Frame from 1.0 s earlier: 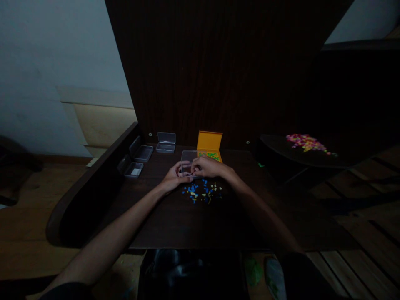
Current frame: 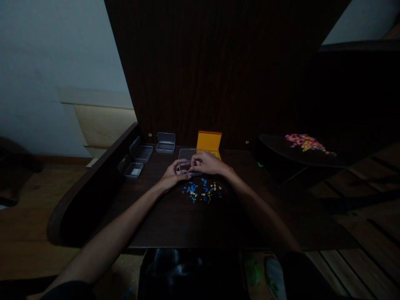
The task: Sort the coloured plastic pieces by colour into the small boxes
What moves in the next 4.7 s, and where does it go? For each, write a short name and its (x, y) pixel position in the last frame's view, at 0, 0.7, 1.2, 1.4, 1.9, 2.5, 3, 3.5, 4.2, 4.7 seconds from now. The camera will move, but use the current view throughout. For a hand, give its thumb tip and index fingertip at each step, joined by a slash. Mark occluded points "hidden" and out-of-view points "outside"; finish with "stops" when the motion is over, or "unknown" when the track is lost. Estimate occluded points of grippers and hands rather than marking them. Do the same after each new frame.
left hand: (191, 178)/(187, 162) (185, 171)/(179, 158) (186, 171)/(180, 158) (186, 172)/(180, 159) (186, 173)/(181, 159) (190, 178)/(186, 162) (190, 177)/(186, 162) (189, 177)/(186, 162) (187, 174)/(182, 160) (187, 174)/(182, 160)
right hand: (192, 169)/(193, 168) (193, 182)/(188, 182) (194, 183)/(193, 183) (197, 182)/(194, 182) (199, 181)/(196, 182) (200, 171)/(195, 172) (201, 170)/(195, 171) (201, 169)/(194, 172) (188, 189)/(182, 191) (190, 188)/(184, 190)

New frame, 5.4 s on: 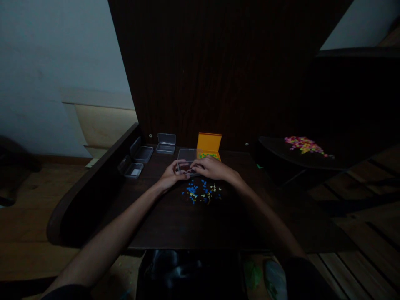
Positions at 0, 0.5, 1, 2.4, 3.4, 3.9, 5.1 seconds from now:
right hand: (194, 169)/(191, 170) (188, 176)/(185, 178) (191, 174)/(185, 176) (191, 177)/(185, 179) (189, 190)/(184, 193) (188, 191)/(183, 192) (190, 174)/(186, 175)

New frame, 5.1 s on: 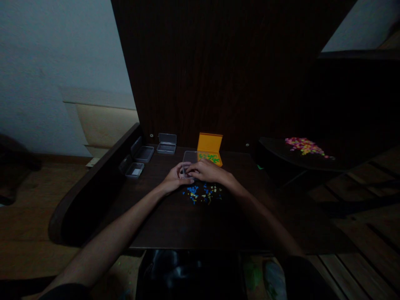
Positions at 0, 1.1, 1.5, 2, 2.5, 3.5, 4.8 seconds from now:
right hand: (191, 175)/(186, 175) (188, 205)/(183, 198) (186, 204)/(183, 199) (187, 200)/(187, 199) (193, 177)/(190, 178) (202, 170)/(197, 169) (200, 170)/(193, 168)

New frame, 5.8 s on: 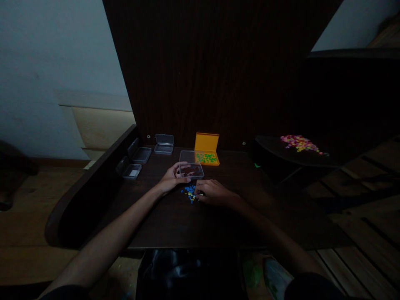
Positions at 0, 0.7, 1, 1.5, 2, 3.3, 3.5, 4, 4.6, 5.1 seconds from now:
right hand: (198, 196)/(196, 196) (198, 192)/(196, 194) (200, 175)/(199, 176) (202, 171)/(198, 174) (202, 172)/(199, 173) (203, 169)/(200, 171) (204, 171)/(202, 174) (199, 184)/(195, 185) (194, 187)/(192, 188) (200, 170)/(198, 172)

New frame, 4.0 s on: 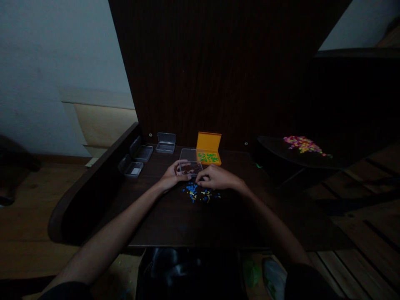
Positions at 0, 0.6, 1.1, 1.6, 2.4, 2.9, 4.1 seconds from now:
right hand: (200, 183)/(196, 184) (196, 186)/(194, 187) (201, 169)/(199, 171) (202, 169)/(197, 171) (203, 172)/(200, 174) stops

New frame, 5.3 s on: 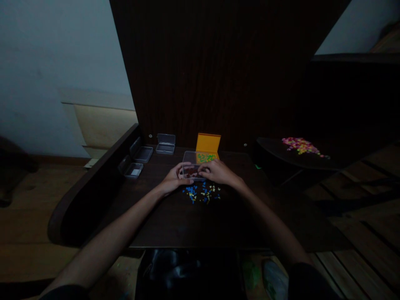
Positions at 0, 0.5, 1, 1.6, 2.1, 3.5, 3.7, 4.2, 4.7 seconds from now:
right hand: (201, 174)/(198, 174) (203, 172)/(198, 173) (204, 173)/(198, 173) (206, 172)/(198, 172) (206, 174)/(196, 174) (210, 192)/(205, 193) (207, 195)/(200, 198) (210, 196)/(201, 197) (206, 196)/(198, 197)

